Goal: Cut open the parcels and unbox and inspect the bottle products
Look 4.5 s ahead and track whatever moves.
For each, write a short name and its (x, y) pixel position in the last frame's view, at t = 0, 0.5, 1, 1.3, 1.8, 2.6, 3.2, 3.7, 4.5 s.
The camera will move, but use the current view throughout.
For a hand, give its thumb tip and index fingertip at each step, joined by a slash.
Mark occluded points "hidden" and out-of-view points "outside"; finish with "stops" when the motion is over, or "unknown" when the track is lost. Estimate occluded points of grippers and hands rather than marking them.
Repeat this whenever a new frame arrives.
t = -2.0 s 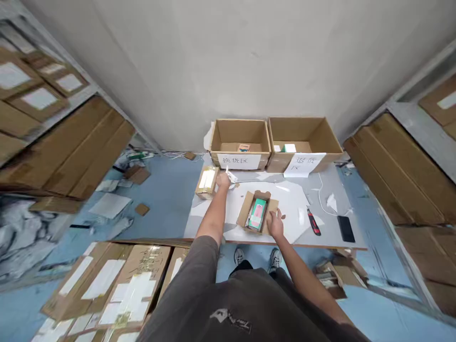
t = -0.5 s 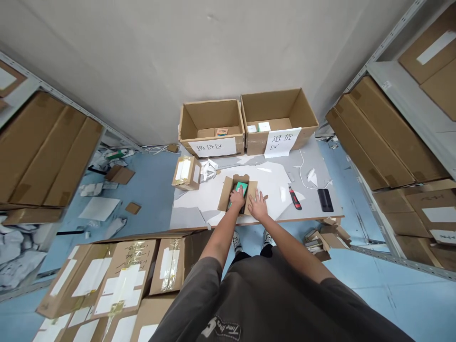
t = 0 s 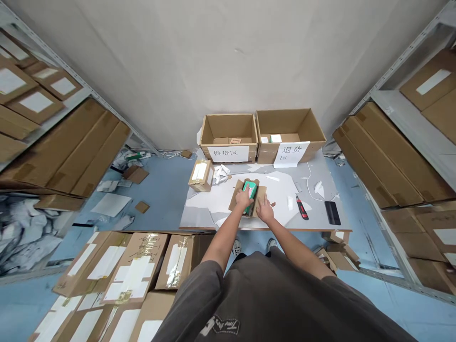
small open cardboard shipping box: (248, 199) (248, 201) (228, 201) (219, 203) (208, 200) stops
green product box: (249, 193) (247, 187) (225, 181) (208, 184) (222, 181) (267, 170) (268, 172) stops
left hand: (253, 200)/(247, 185) (249, 194)/(242, 177) (230, 189)/(220, 174) (214, 192)/(202, 177) (228, 189)/(217, 173) (272, 180)/(260, 161) (264, 196)/(260, 173) (261, 191)/(259, 174) (260, 195)/(257, 177)
right hand: (257, 208)/(258, 198) (253, 208)/(256, 194) (235, 205)/(237, 191) (223, 207)/(224, 193) (233, 198)/(237, 183) (263, 189)/(272, 175) (266, 186)/(274, 172) (264, 187)/(268, 176) (262, 191)/(267, 178)

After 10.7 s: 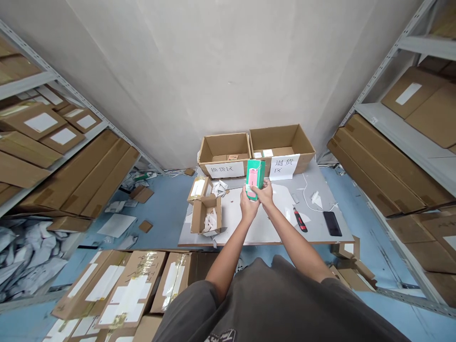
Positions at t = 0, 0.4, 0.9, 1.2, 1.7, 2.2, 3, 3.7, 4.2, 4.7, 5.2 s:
green product box: (255, 180) (251, 179) (255, 180) (255, 180) (250, 179) (252, 179) (251, 185) (251, 197) (247, 207) stops
left hand: (260, 197)/(246, 185) (255, 197)/(244, 184) (253, 197)/(249, 187) (261, 199)/(247, 187) (253, 198)/(248, 188) (254, 198)/(250, 186) (246, 176)/(244, 159) (248, 198)/(253, 184) (247, 212)/(249, 200) (243, 214)/(245, 202) (242, 198)/(240, 191)
right hand: (252, 186)/(261, 179) (251, 186)/(258, 179) (253, 186)/(259, 182) (251, 186)/(260, 182) (251, 191)/(253, 182) (252, 193)/(255, 181) (253, 200)/(256, 183) (252, 208)/(252, 196) (248, 215)/(248, 203) stops

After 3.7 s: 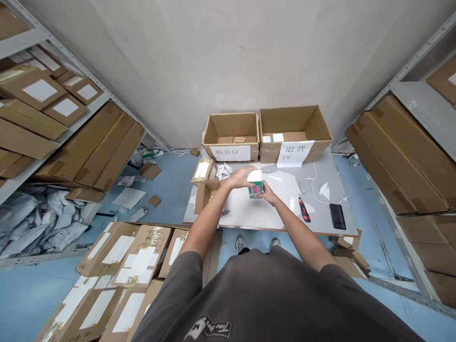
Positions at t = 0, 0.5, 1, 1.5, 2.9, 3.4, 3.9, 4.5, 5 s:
green product box: (255, 184) (250, 193) (248, 195) stops
left hand: (252, 186)/(258, 171) (250, 199)/(253, 187) (246, 200)/(248, 188) (245, 184)/(244, 177) (244, 203)/(249, 189) (248, 202)/(248, 186) (249, 194)/(246, 189) (251, 199)/(246, 191) (246, 191)/(240, 184)
right hand: (255, 196)/(256, 184) (251, 201)/(252, 189) (247, 201)/(250, 190) (247, 202)/(250, 190) (255, 194)/(255, 186) (251, 202)/(251, 186) stops

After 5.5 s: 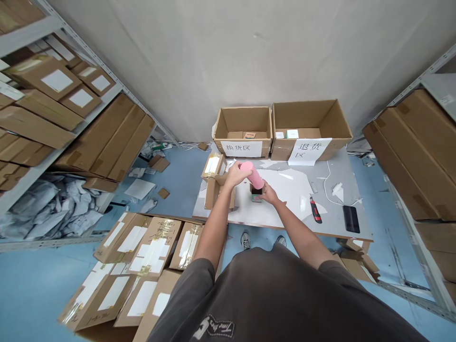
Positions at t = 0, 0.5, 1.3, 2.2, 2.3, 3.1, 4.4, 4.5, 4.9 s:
pink bottle: (252, 175) (259, 167) (269, 162) (272, 162) (273, 162) stops
left hand: (250, 172)/(245, 167) (241, 170)/(249, 168) (274, 184)/(263, 170) (278, 184)/(263, 167) (278, 183)/(264, 167) (279, 186)/(265, 167) (279, 183)/(264, 166) (277, 183)/(266, 166) (278, 187)/(266, 166)
right hand: (258, 197)/(261, 179) (259, 179)/(261, 164) (276, 161)/(269, 155) (277, 161)/(274, 155) (277, 161)/(275, 154) (277, 170)/(277, 155) (275, 166)/(280, 150) stops

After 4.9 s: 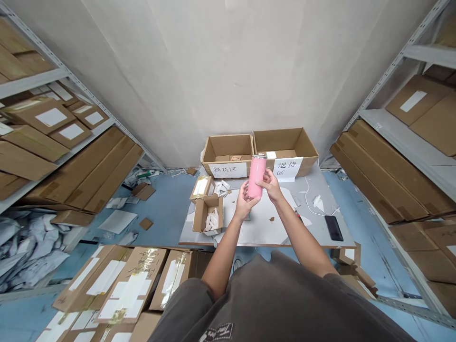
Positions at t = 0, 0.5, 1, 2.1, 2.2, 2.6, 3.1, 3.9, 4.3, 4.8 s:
pink bottle: (256, 177) (256, 177) (255, 179) (249, 190) (246, 195) (245, 201) (246, 204) (248, 208) stops
left hand: (260, 197)/(250, 181) (258, 198)/(250, 183) (260, 199)/(250, 184) (245, 193)/(236, 176) (245, 190)/(238, 173) (245, 192)/(245, 180) (247, 205)/(247, 200) (249, 212)/(249, 206) stops
right hand: (256, 181)/(260, 167) (262, 174)/(258, 167) (258, 178)/(258, 167) (248, 193)/(248, 178) (246, 195)/(246, 182) (244, 202)/(244, 191) (247, 208)/(247, 201) (251, 215)/(251, 206) stops

